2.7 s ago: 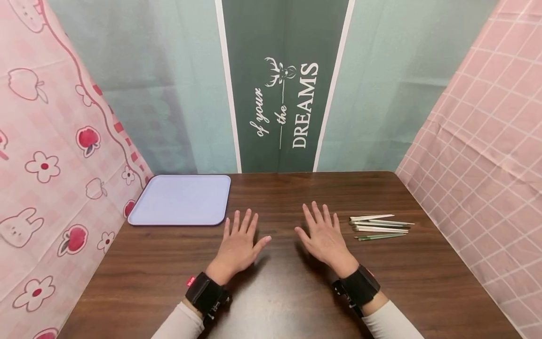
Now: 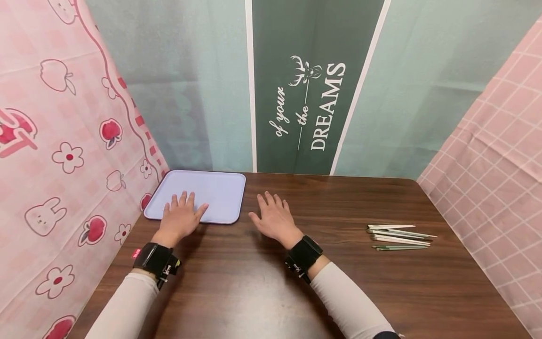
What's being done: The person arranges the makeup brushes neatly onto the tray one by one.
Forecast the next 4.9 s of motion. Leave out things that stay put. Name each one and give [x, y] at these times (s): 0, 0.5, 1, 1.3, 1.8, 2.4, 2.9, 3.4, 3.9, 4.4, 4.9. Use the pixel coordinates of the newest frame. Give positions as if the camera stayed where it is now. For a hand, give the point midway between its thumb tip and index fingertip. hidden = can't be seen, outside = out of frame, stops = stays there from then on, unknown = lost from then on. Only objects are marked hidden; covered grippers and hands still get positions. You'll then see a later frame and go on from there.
lavender plastic tray: [197, 197] [197, 197] [197, 197] [197, 197] [199, 196] [199, 196] [202, 197] [207, 200] [215, 205] [222, 210] [231, 215]
left hand: [202, 200] [183, 196] [171, 196] [166, 198] [157, 206] [153, 203] [154, 209] [158, 213] [164, 219] [171, 226] [179, 231]

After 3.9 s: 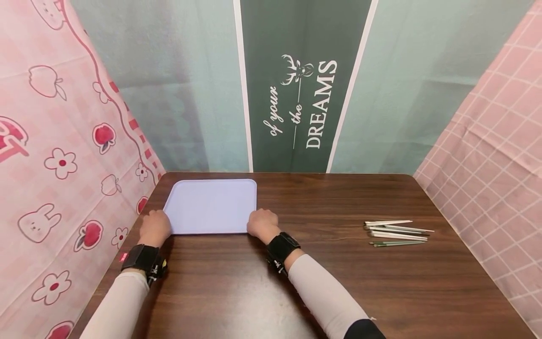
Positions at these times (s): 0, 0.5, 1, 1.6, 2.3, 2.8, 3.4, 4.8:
lavender plastic tray: [211, 206] [218, 211] [227, 215] [237, 221] [251, 227] [263, 232] [277, 237] [290, 240]
left hand: [161, 222] [167, 228] [175, 233] [185, 240] [198, 247] [210, 252] [225, 255] [238, 263]
right hand: [259, 227] [269, 232] [280, 238] [292, 247] [310, 254] [325, 260] [343, 267] [357, 271]

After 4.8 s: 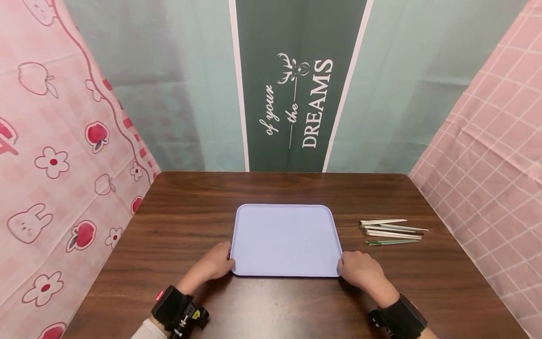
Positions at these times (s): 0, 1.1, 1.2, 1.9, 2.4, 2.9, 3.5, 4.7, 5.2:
thin green makeup brush: [393, 243] [393, 243] [392, 243] [393, 245] [394, 246] [393, 245] [377, 236] [323, 240] [303, 242]
right hand: [353, 270] [399, 248] [399, 248] [398, 248] [395, 246] [398, 247] [382, 238] [328, 234] [310, 234]

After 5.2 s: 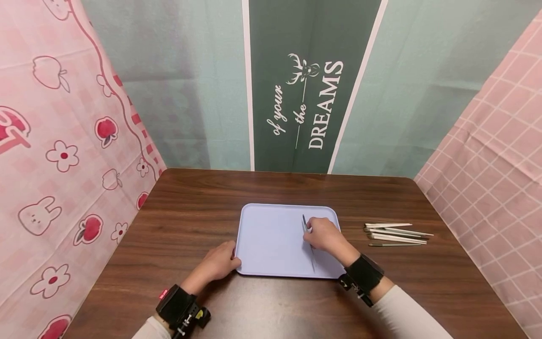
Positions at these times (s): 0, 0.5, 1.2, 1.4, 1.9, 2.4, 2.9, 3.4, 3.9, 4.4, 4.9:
thin green makeup brush: [308, 243] [289, 240] [265, 238] [260, 237] [249, 237] [246, 236] stops
right hand: [315, 235] [295, 233] [272, 234] [267, 235] [255, 234] [252, 235] [251, 234] [251, 234] [255, 228] [271, 227] [290, 230]

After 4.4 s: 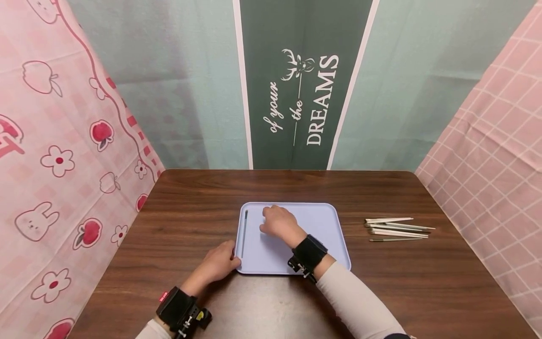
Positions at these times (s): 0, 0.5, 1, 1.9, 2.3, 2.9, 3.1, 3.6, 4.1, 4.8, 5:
right hand: [270, 225] [289, 228] [311, 232] [354, 240] [373, 243] [391, 245] [395, 246] [400, 246] stops

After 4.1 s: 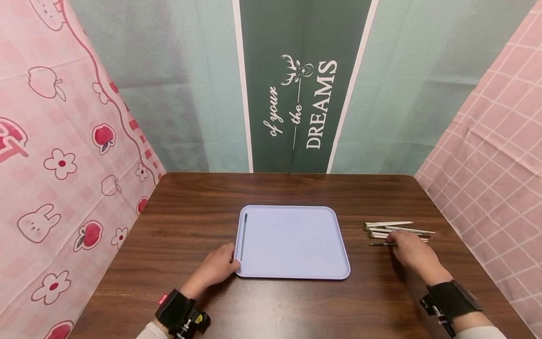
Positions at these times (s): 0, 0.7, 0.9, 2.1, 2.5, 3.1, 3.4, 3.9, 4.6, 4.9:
thin green makeup brush: [398, 244] [398, 242] [397, 241] [380, 238] [366, 240] [356, 245] [346, 244] [332, 243] [313, 242] [301, 240]
right hand: [401, 248] [402, 246] [401, 246] [384, 238] [371, 239] [361, 241] [353, 240] [340, 238] [319, 236] [308, 233]

